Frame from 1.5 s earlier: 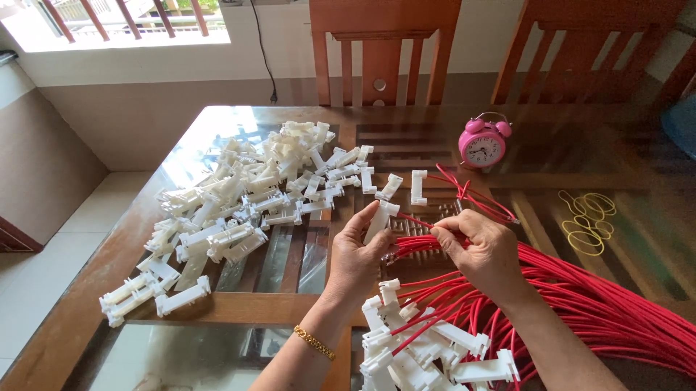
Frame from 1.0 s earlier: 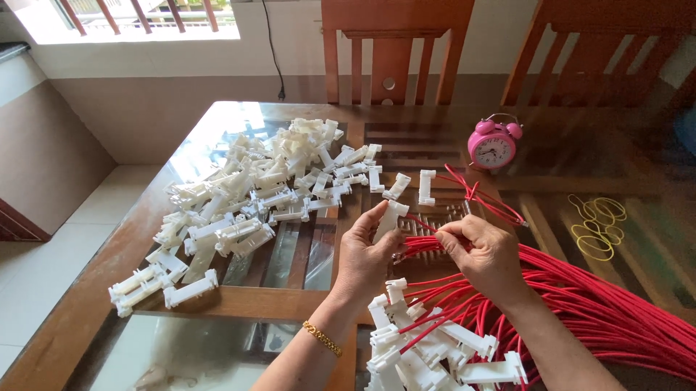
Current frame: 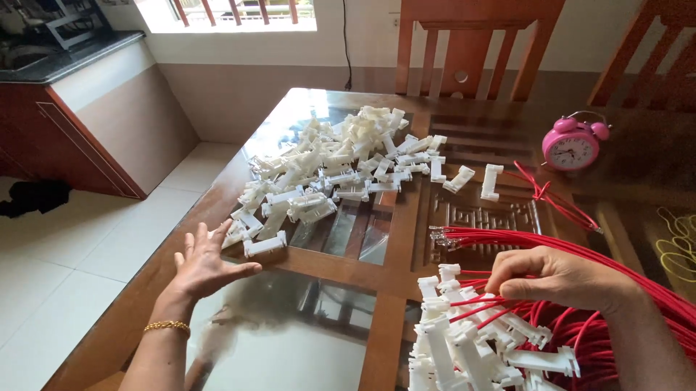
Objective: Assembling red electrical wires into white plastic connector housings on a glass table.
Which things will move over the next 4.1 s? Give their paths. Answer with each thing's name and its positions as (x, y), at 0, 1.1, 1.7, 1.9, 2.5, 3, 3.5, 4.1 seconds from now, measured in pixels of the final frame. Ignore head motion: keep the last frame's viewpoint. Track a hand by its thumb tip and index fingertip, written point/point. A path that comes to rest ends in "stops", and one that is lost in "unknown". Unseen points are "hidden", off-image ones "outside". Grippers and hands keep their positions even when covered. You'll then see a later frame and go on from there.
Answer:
handful of white connector housings: (237, 237) (356, 233) (383, 225) (361, 233) stops
white plastic connector housing: hidden hidden hidden hidden (416, 187) (427, 218) (434, 221) (431, 208)
red wire: hidden hidden (490, 231) (493, 233) (507, 205) (495, 215) (501, 215) (493, 221)
left hand: (262, 268)/(232, 220) (359, 269)/(350, 251) (403, 212)/(398, 193) (399, 211)/(390, 191) (421, 179)/(421, 168) (406, 196)/(427, 200) (425, 209)/(435, 199) (424, 208)/(420, 194)
right hand: (498, 291)/(490, 302) (492, 266)/(477, 263) (495, 235)/(494, 225) (498, 235)/(498, 231) (516, 212)/(513, 206) (497, 220)/(499, 215) (500, 222)/(504, 217) (493, 227)/(496, 223)

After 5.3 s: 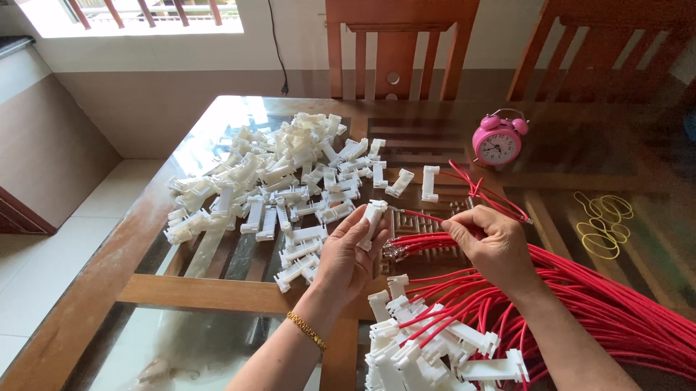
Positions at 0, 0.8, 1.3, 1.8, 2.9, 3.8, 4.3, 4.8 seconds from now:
white plastic connector housing: (371, 224) (376, 224) (375, 223) (380, 226) (386, 228) (390, 231) (392, 228) (399, 228)
left hand: (365, 223)/(365, 209) (370, 223)/(367, 204) (371, 222)/(366, 202) (376, 224)/(369, 203) (384, 229)/(377, 206) (393, 234)/(383, 209) (395, 233)/(386, 207) (396, 229)/(391, 203)

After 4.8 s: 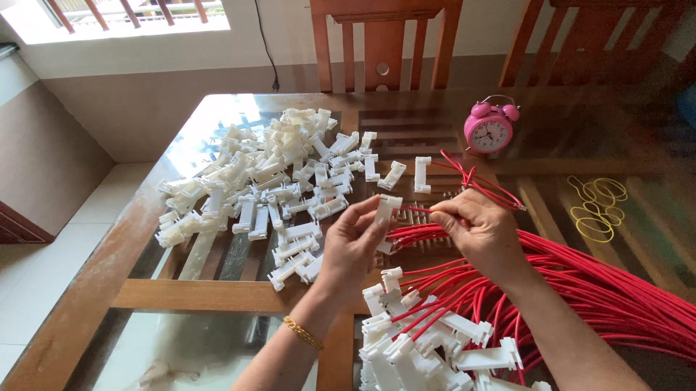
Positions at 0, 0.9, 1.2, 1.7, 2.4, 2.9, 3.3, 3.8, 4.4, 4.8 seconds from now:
white plastic connector housing: (386, 220) (425, 366) stops
red wire: (430, 212) (453, 310) stops
white plastic connector housing: hidden (331, 247) (332, 249) (352, 227) (358, 223) (361, 221) (354, 208) (363, 225) stops
red wire: hidden (433, 226) (428, 228) (432, 227) (439, 204) (439, 204) (443, 202) (437, 207) stops
left hand: (386, 222)/(380, 195) (340, 266)/(332, 234) (333, 264)/(331, 241) (352, 221)/(350, 193) (345, 210)/(359, 194) (358, 213)/(367, 202) (354, 213)/(353, 196) (363, 227)/(360, 193) (360, 221)/(357, 191) (361, 220)/(357, 190)
right hand: (431, 214)/(432, 213) (437, 227)/(434, 221) (431, 234)/(432, 231) (436, 235)/(439, 232) (441, 207)/(443, 204) (440, 208)/(442, 204) (449, 204)/(446, 204) (438, 208)/(442, 206) (439, 210)/(445, 213) (437, 211)/(442, 216)

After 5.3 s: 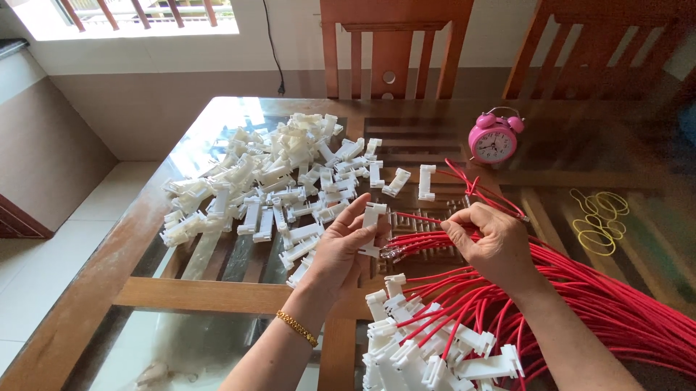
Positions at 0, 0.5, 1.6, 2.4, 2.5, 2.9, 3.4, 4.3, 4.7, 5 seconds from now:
white plastic connector housing: (372, 228) (372, 225) (377, 223) (381, 224) (381, 224) (385, 226) (388, 224) outside stops
red wire: (439, 222) (439, 222) (440, 221) (437, 224) (436, 224) (434, 224) (441, 216) (465, 329) stops
left hand: (375, 229)/(366, 196) (377, 225)/(365, 200) (379, 227)/(371, 198) (385, 229)/(377, 199) (383, 229)/(376, 200) (387, 232)/(379, 201) (389, 229)/(382, 196) (323, 251)/(317, 236) (318, 275)/(305, 255) (309, 264)/(306, 255)
right hand: (444, 222)/(448, 226) (445, 224)/(448, 228) (442, 222)/(444, 224) (439, 224)/(438, 226) (438, 224)/(437, 224) (439, 225)/(439, 226) (443, 219)/(444, 217) (436, 252)/(433, 256) (439, 253)/(439, 246) (444, 249)/(444, 239)

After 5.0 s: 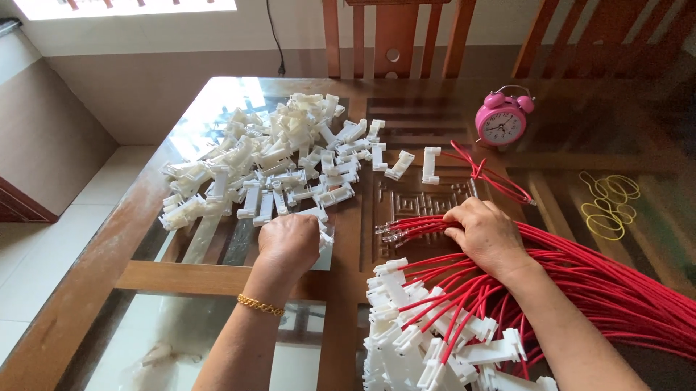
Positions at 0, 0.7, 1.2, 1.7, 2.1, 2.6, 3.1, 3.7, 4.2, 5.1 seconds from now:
white plastic connector housing: (324, 237) (362, 211) (367, 209) (363, 208) (361, 206) (356, 204) (373, 219) stops
red wire: (443, 223) (447, 222) (441, 221) (453, 200) (443, 213) (433, 211) (435, 205) (438, 207) stops
left hand: (310, 248)/(307, 239) (361, 204)/(363, 198) (361, 204)/(364, 196) (354, 205)/(362, 194) (358, 203)/(360, 190) (358, 199)/(353, 190) (374, 210)/(369, 196) (364, 207)/(364, 187) (364, 210)/(363, 186) (371, 210)/(364, 185)
right hand: (448, 233)/(448, 223) (450, 232)/(457, 224) (443, 230)/(447, 219) (454, 207)/(457, 203) (441, 215)/(444, 210) (434, 213)/(431, 213) (439, 208)/(442, 207) (438, 210)/(442, 210) (442, 213)/(444, 219) (439, 214)/(443, 220)

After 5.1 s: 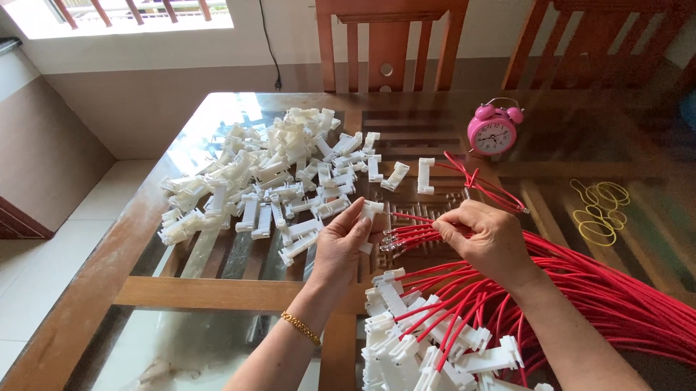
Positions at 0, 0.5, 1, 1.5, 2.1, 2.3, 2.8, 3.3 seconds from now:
white plastic connector housing: (369, 225) (370, 224) (376, 226) (381, 228) (383, 224) (384, 228) (480, 334) hidden
red wire: (432, 220) (433, 220) (424, 223) (424, 223) (428, 219) (428, 219) (473, 276) (476, 327)
left hand: (368, 221)/(361, 197) (369, 221)/(362, 196) (376, 222)/(369, 198) (382, 226)/(375, 200) (384, 223)/(377, 200) (386, 226)/(380, 203) (317, 216)/(317, 205) (298, 244)/(300, 242)
right hand: (434, 224)/(439, 229) (436, 223)/(441, 229) (429, 225)/(431, 229) (429, 223)/(432, 228) (431, 222)/(435, 226) (431, 222)/(433, 224) (483, 274)/(477, 282) (439, 236)/(436, 233)

